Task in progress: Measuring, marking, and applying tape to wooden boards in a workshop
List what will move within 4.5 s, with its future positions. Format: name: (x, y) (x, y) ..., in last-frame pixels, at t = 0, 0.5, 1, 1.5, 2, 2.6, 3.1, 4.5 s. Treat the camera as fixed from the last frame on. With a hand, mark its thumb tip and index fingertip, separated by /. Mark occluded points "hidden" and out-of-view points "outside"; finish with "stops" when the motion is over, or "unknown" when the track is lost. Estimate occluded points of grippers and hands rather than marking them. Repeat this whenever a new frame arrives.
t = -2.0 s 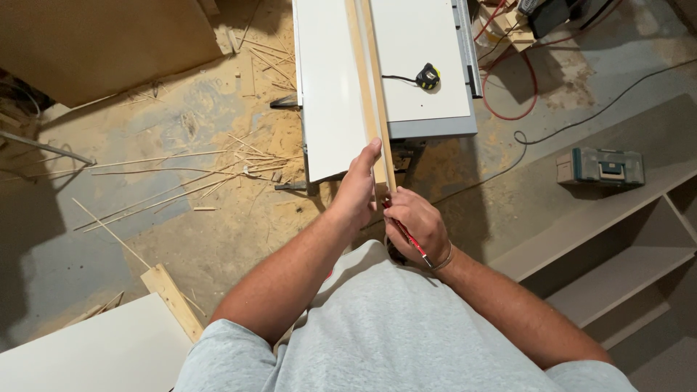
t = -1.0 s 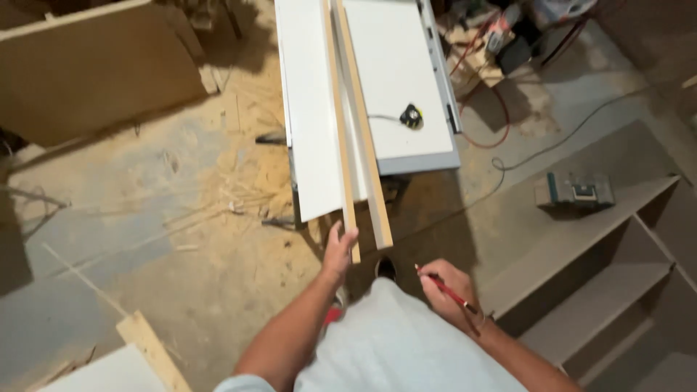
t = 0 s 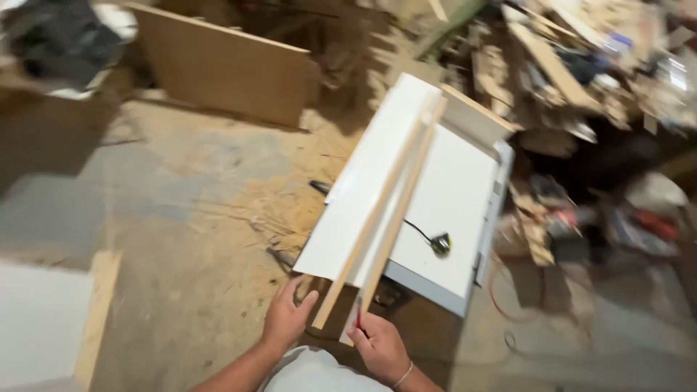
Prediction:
red pencil: (358, 318) (292, 382) outside hidden hidden hidden hidden hidden
long narrow wooden board: (397, 218) (372, 284) stops
left hand: (315, 296)/(303, 281) outside outside outside outside outside outside outside
right hand: (347, 328)/(357, 341) (306, 380)/(315, 368) outside unknown

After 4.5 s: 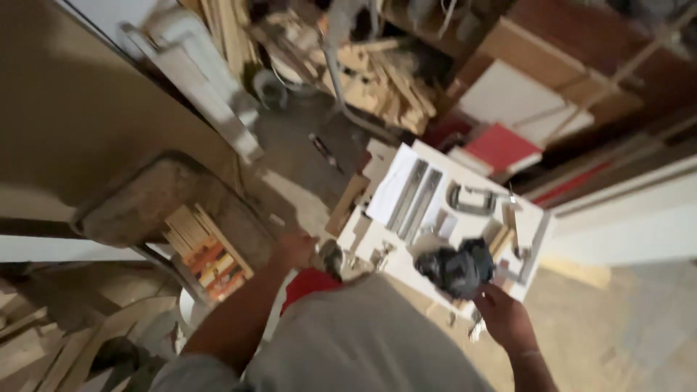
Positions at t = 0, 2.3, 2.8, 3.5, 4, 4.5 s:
large roll of cream edge banding tape: hidden outside outside (496, 76) (469, 134) (458, 156)
left hand: (318, 240)/(308, 251) outside outside (459, 75)/(473, 63) (447, 123)/(436, 110) (461, 103)/(449, 127)

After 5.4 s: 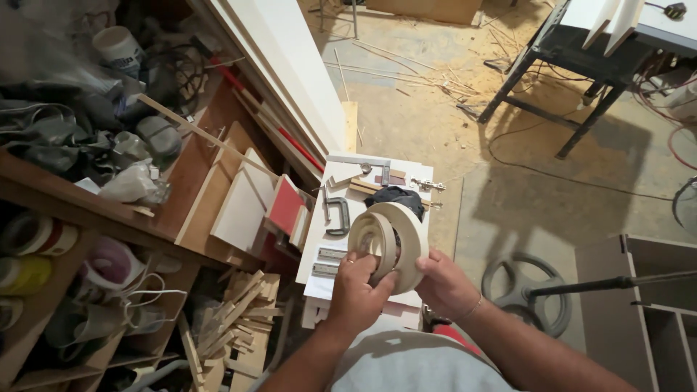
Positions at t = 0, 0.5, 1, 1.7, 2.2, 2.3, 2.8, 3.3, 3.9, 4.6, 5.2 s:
large roll of cream edge banding tape: (392, 247) (409, 246) (434, 237) (471, 216) (465, 213) (469, 204) (482, 204) (479, 205) (477, 207) (470, 196) (489, 196)
small coil of edge banding tape: (368, 244) (376, 237) (384, 225) (424, 214) (429, 216) (424, 220) (399, 213) (411, 223) (417, 229) (429, 238) (421, 236)
left hand: (393, 273)/(370, 284) (398, 260)/(396, 253) (395, 239)/(400, 244) (427, 224)/(435, 234) (435, 230)/(441, 240) (432, 232)/(435, 235) (406, 229)/(414, 231) (433, 252)/(432, 247) (422, 264)/(431, 257) (432, 273)/(434, 268) (425, 258)/(427, 259)
right hand: (417, 261)/(393, 257) (427, 254)/(409, 250) (457, 241)/(443, 239) (455, 226)/(455, 224) (450, 227)/(451, 220) (453, 224)/(453, 214) (472, 216)/(469, 207) (485, 221)/(478, 221) (473, 229)/(473, 216) (460, 235)/(448, 229) (462, 230)/(462, 222)

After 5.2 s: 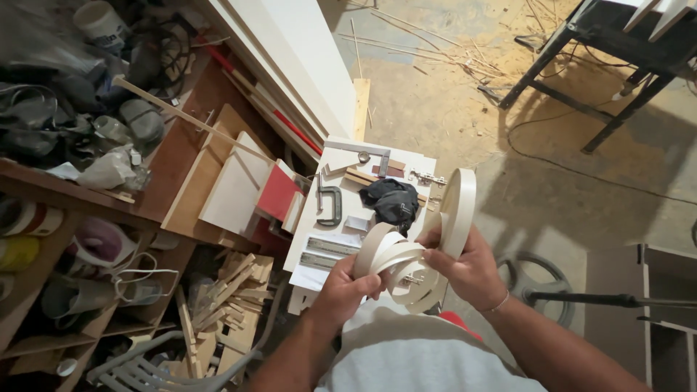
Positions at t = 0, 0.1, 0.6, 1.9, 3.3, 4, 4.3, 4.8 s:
large roll of cream edge banding tape: (457, 216) (459, 217) (450, 229) (483, 226) (549, 284) (558, 318) (554, 314) (557, 264)
small coil of edge banding tape: (379, 253) (379, 251) (378, 250) (329, 262) (321, 217) (324, 219) (325, 225) (326, 226)
left hand: (378, 278)/(384, 277) (377, 276)/(384, 273) (370, 264)/(385, 263) (347, 256)/(348, 259) (327, 236)/(328, 235) (330, 234)/(334, 234) (337, 244)/(336, 235) (325, 293)/(324, 303)
right hand: (423, 251)/(425, 240) (424, 251)/(425, 236) (420, 267)/(418, 248) (474, 257)/(473, 239) (521, 308)/(533, 299) (521, 331)/(538, 324) (520, 326)/(538, 318) (530, 288)/(537, 278)

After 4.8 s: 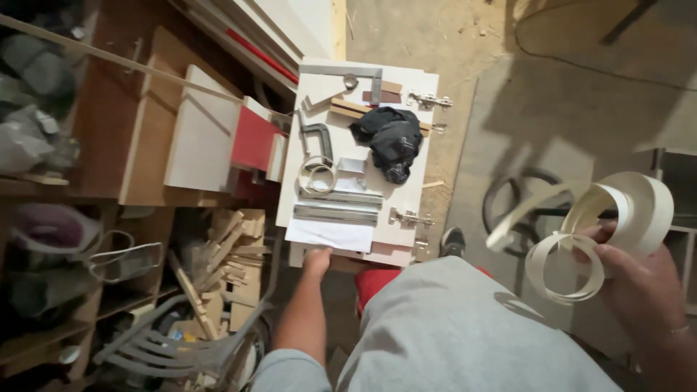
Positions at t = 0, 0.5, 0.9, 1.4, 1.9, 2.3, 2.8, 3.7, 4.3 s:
large roll of cream edge banding tape: (623, 219) (634, 227) (572, 248) (547, 269) (527, 264) (520, 262) (516, 258) (534, 271) (519, 267)
small white square block: hidden hidden (314, 254) (310, 253) (308, 255) (322, 256) (315, 273) (355, 214) (355, 214)
left hand: (328, 248)/(328, 257) (327, 235)/(330, 229) (347, 276)/(341, 265) (312, 254)/(299, 271) (313, 250)/(318, 251) (321, 251)/(318, 259) (308, 280)/(301, 278) (341, 237)/(330, 235) (361, 273)/(366, 267)
right hand: (583, 249)/(592, 235) (599, 259)/(604, 241) (543, 278)/(551, 263) (519, 295)/(525, 284) (507, 292)/(512, 278) (502, 288)/(507, 273) (497, 285)/(497, 272) (509, 296)/(511, 284) (499, 295)/(497, 285)

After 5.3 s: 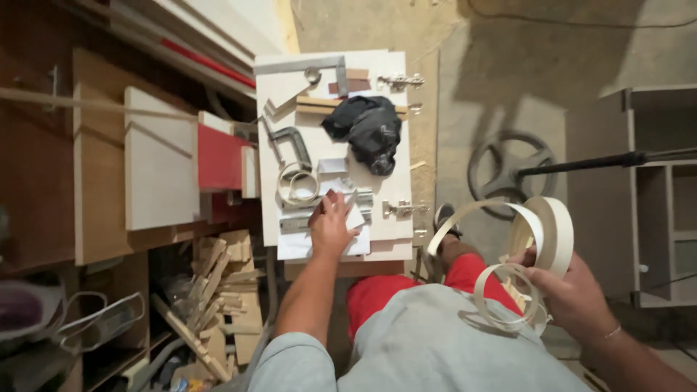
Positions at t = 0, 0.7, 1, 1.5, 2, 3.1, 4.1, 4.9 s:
large roll of cream edge banding tape: (542, 240) (576, 236) (575, 240) (566, 239) (559, 218) (607, 195) (589, 210) (590, 202)
small white square block: (351, 216) (336, 216) (335, 215) (337, 225) (345, 226) (337, 218) (301, 223) (296, 224)
reddish-brown sandpaper piece: (325, 207) (346, 207) (346, 205) (344, 209) (341, 207) (334, 205) (333, 218) (322, 208)
small metal knife: (350, 201) (327, 203) (322, 193) (324, 207) (325, 216) (334, 202) (290, 212) (339, 196)
left hand: (360, 232)/(338, 192) (343, 226)/(318, 203) (335, 219)/(318, 205) (331, 228)/(326, 215) (339, 229)/(330, 225) (352, 219)/(317, 208) (312, 226)/(285, 218) (344, 206)/(338, 202)
right hand: (530, 274)/(518, 263) (558, 268)/(557, 255) (558, 271)/(558, 257) (547, 269)/(544, 258) (542, 253)/(537, 238) (583, 229)/(584, 216) (572, 241)/(572, 227) (567, 235)/(559, 229)

